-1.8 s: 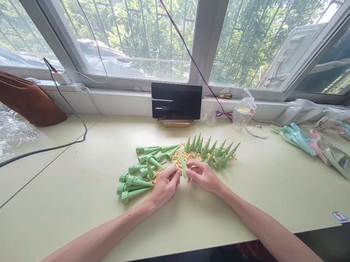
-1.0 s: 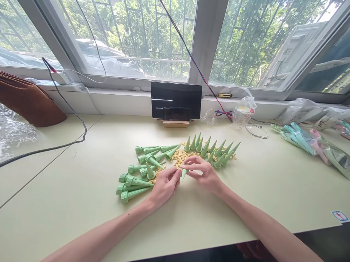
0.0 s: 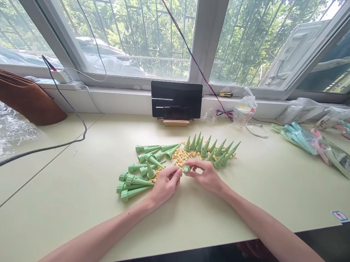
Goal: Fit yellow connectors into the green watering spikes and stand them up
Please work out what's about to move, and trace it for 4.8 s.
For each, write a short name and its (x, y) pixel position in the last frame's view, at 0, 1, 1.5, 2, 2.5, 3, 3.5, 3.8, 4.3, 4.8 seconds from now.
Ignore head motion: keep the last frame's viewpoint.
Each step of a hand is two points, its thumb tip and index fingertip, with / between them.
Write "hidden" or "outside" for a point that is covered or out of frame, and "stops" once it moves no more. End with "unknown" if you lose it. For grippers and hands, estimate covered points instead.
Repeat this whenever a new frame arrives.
small yellow connector: (181, 169) (184, 175) (182, 170) (181, 169) (181, 169) (182, 170) (182, 170) (183, 173) (186, 175) (182, 170)
left hand: (184, 169)/(178, 183) (185, 175)/(178, 188) (183, 172)/(177, 184) (183, 171)/(177, 183) (184, 171)/(180, 182) (184, 171)/(178, 183) (185, 172)/(180, 184) (185, 174)/(178, 186) (186, 177)/(177, 187) (185, 172)/(178, 185)
right hand: (187, 173)/(183, 165) (188, 166)/(188, 169) (186, 173)/(190, 175) (185, 177)/(186, 175) (187, 174)/(186, 176) (186, 176)/(188, 175) (187, 178)/(188, 170) (187, 177)/(188, 169) (188, 168)/(189, 174) (187, 177)/(184, 176)

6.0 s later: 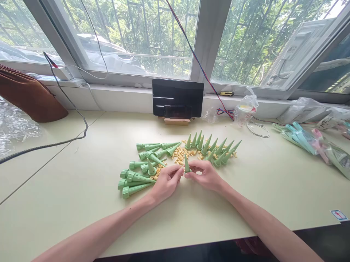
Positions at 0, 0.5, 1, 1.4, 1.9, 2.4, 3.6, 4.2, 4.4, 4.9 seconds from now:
left hand: (185, 169)/(179, 181) (184, 169)/(178, 181) (184, 165)/(181, 179) (180, 163)/(180, 178) (184, 166)/(182, 175) stops
right hand: (184, 176)/(184, 174) (185, 176)/(186, 175) (186, 172)/(185, 171) (187, 169)/(183, 166) (186, 171)/(183, 165) (186, 171)/(182, 167) stops

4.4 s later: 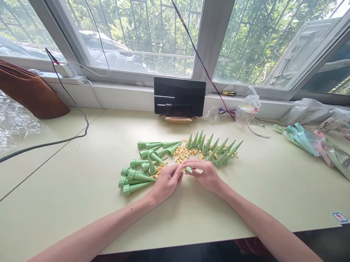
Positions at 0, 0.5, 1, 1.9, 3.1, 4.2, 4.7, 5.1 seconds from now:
green watering spike: (189, 170) (190, 169) (192, 166) (192, 167) (181, 166) stops
left hand: (184, 166)/(180, 181) (183, 165)/(182, 180) (183, 165)/(182, 175) (186, 172)/(182, 176) (184, 176)/(185, 171) (186, 175)/(185, 179) (187, 180)/(184, 188) (185, 174)/(186, 178)
right hand: (188, 170)/(181, 168) (188, 172)/(183, 168) (190, 170)/(186, 165) (191, 163)/(188, 156) (196, 157)/(194, 157) (193, 164)/(188, 161) (192, 165)/(191, 166) (193, 161)/(191, 162)

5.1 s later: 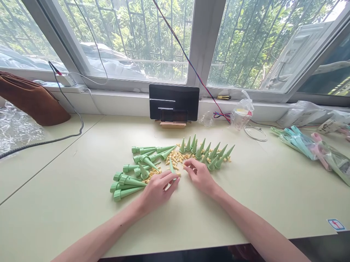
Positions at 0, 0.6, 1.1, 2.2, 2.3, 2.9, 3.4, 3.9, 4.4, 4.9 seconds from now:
small yellow connector: (184, 167) (178, 171) (179, 173) (180, 174) (180, 174) (184, 168) stops
left hand: (176, 180)/(177, 183) (173, 173)/(176, 176) (174, 175)/(177, 180) (175, 177)/(179, 180) (175, 177)/(179, 180) (175, 176)/(172, 185) (175, 174)/(178, 173) (177, 177)/(178, 177) (179, 179)/(180, 174) (177, 178)/(179, 175)
right hand: (186, 167)/(184, 168) (181, 172)/(179, 171) (182, 170)/(180, 173) (181, 171)/(178, 176) (181, 171)/(177, 175) (186, 164)/(181, 168) stops

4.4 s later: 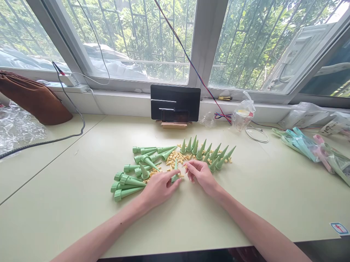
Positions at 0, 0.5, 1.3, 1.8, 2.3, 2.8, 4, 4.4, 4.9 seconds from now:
small yellow connector: (186, 167) (185, 168) (185, 167) (182, 170) (181, 171) (182, 171) (181, 172) (181, 175) (181, 176)
left hand: (180, 179)/(181, 175) (178, 179)/(180, 175) (175, 174)/(176, 168) (176, 176)/(177, 167) (177, 177)/(175, 164) (179, 178)/(172, 182) (178, 175)/(180, 172) (178, 176)/(181, 174) (180, 179)/(182, 179)
right hand: (187, 164)/(183, 168) (187, 164)/(184, 168) (186, 165)/(186, 170) (184, 169)/(183, 170) (182, 172)/(181, 172) (182, 172)/(181, 173) (182, 170)/(184, 179) (182, 169)/(185, 183) (182, 170)/(186, 185)

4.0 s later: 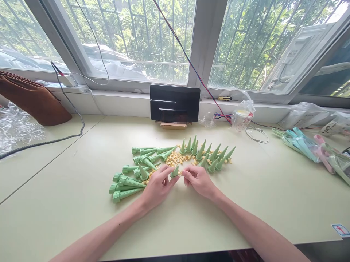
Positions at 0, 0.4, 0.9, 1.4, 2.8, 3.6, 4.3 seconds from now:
green watering spike: (175, 172) (173, 177) (174, 179) stops
left hand: (177, 176)/(179, 173) (178, 177)/(181, 175) (179, 180)/(181, 180) (179, 181)/(182, 180) (177, 180)/(183, 177) stops
right hand: (182, 171)/(183, 180) (182, 170)/(184, 184) (181, 171)/(186, 186) (182, 171)/(185, 187) (181, 173)/(181, 180) (181, 174)/(186, 185) (181, 174)/(181, 180)

